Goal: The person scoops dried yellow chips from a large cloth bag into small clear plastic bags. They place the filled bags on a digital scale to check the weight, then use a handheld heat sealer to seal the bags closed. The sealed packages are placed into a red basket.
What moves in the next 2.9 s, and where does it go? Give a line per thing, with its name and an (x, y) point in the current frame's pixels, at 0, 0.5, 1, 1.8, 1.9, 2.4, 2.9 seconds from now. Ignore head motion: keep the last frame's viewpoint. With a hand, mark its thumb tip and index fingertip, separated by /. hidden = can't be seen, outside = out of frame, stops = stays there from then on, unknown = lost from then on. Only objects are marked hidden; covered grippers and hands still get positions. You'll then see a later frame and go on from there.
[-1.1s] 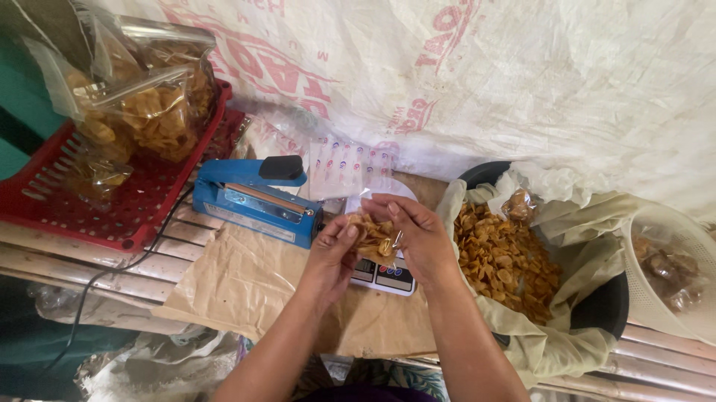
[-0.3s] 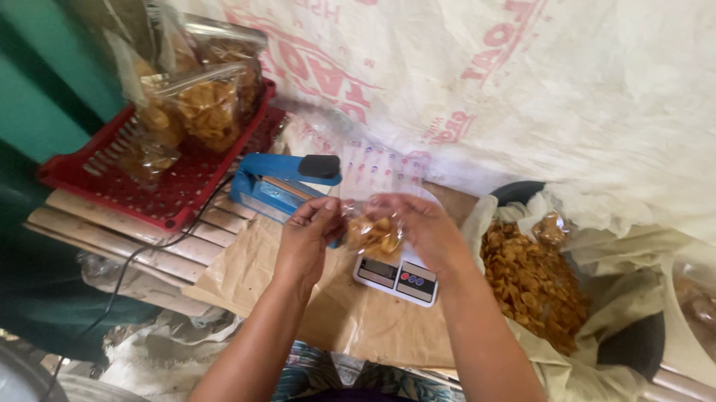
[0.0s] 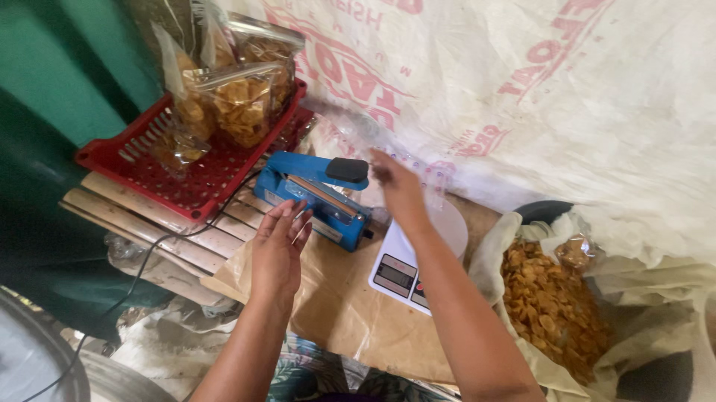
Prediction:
small clear plastic bag of chips: (375, 188) hidden hidden (312, 193) (313, 194) (321, 198) (317, 199)
left hand: (286, 211)/(291, 204) (306, 217)/(306, 201) (314, 204)/(309, 192) (301, 196)/(300, 189) (302, 198)/(304, 192) (308, 202)/(306, 192) (307, 204)/(303, 192)
right hand: (378, 167)/(371, 150) (334, 218)/(317, 200) (340, 225)/(318, 198) (334, 229)/(314, 206) (334, 230)/(313, 207) (347, 222)/(334, 199) (326, 201)/(314, 174)

